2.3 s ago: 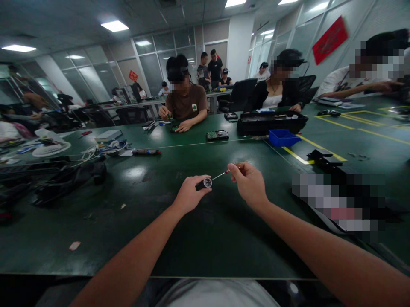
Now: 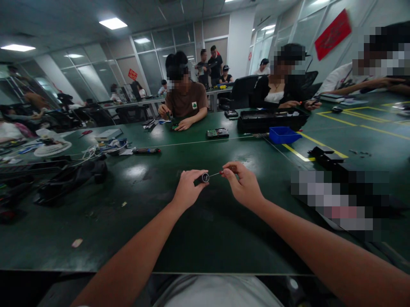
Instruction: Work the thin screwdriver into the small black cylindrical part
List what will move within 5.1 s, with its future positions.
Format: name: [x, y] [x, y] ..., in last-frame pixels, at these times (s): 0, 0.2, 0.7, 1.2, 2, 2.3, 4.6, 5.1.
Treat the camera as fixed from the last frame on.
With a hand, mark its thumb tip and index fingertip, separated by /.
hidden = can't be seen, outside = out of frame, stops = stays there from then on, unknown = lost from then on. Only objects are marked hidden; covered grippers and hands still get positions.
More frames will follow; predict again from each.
thin red-handled screwdriver: [219, 173] [220, 173] [222, 173] [225, 172] [230, 165] [231, 165] [225, 170] [224, 171]
small black cylindrical part: [202, 178] [202, 178] [203, 180] [203, 180] [205, 174] [218, 180] hidden hidden
left hand: [207, 183]/[208, 172] [207, 183]/[208, 172] [208, 185]/[208, 174] [207, 185]/[208, 173] [214, 177]/[210, 176] [223, 183]/[223, 179] unknown
right hand: [225, 170]/[222, 169] [225, 169]/[223, 169] [229, 168]/[226, 168] [230, 166]/[228, 168] [240, 162]/[237, 161] [240, 161]/[237, 160] [231, 165]/[228, 166] [230, 165]/[227, 166]

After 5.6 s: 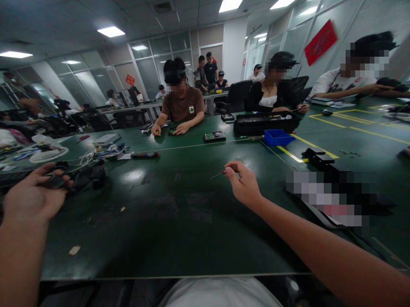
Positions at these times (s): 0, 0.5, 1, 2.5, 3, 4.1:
small black cylindrical part: hidden [175, 175] [203, 184] stops

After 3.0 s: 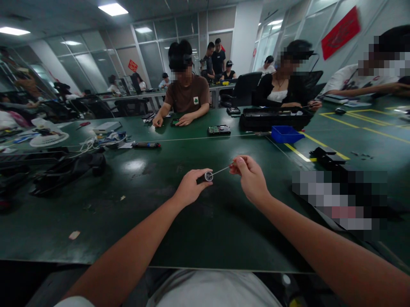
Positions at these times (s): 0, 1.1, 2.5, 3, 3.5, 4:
small black cylindrical part: [206, 177] [204, 177] [204, 178] [193, 167] [216, 187] [212, 186]
left hand: [211, 183]/[213, 171] [209, 182]/[211, 170] [209, 184]/[210, 172] [198, 167]/[198, 160] [222, 192]/[225, 189] [219, 191]/[222, 189]
right hand: [237, 158]/[233, 161] [228, 166]/[227, 167] [232, 165]/[230, 166] [233, 163]/[231, 164] stops

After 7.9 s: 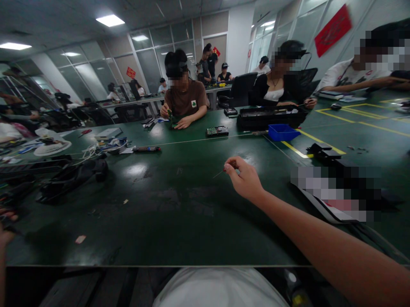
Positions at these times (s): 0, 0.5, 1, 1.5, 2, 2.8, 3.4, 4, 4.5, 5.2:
small black cylindrical part: hidden hidden [72, 180] [180, 167] [203, 177] stops
right hand: [226, 165]/[225, 166] [225, 165]/[225, 167] [222, 167]/[222, 167] [221, 169]/[220, 168] [231, 164]/[229, 162] [222, 169]/[227, 171] [223, 173]/[219, 171] [228, 162]/[226, 164] [232, 157]/[229, 162] [228, 164]/[225, 165]

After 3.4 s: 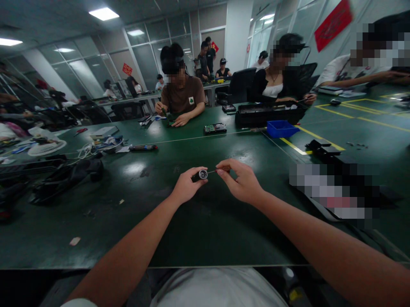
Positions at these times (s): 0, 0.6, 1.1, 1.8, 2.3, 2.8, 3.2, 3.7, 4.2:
thin red-handled screwdriver: [216, 171] [220, 166] [222, 165] [220, 167] [220, 167] [223, 167] [221, 168] [223, 168] hidden
right hand: [220, 171]/[216, 170] [225, 160]/[223, 162] [229, 155]/[227, 160] [225, 162]/[222, 163] [227, 162]/[223, 163] [227, 161]/[225, 163] [225, 162]/[223, 164] [226, 161]/[224, 163] [222, 162]/[222, 164]

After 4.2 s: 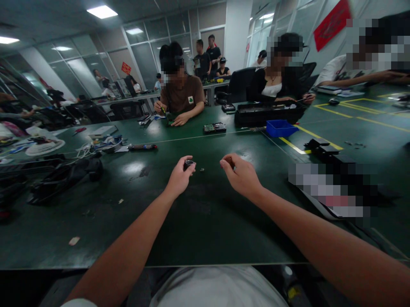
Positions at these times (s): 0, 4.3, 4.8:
right hand: [222, 161]/[222, 163] [214, 167]/[218, 169] [213, 168]/[218, 169]

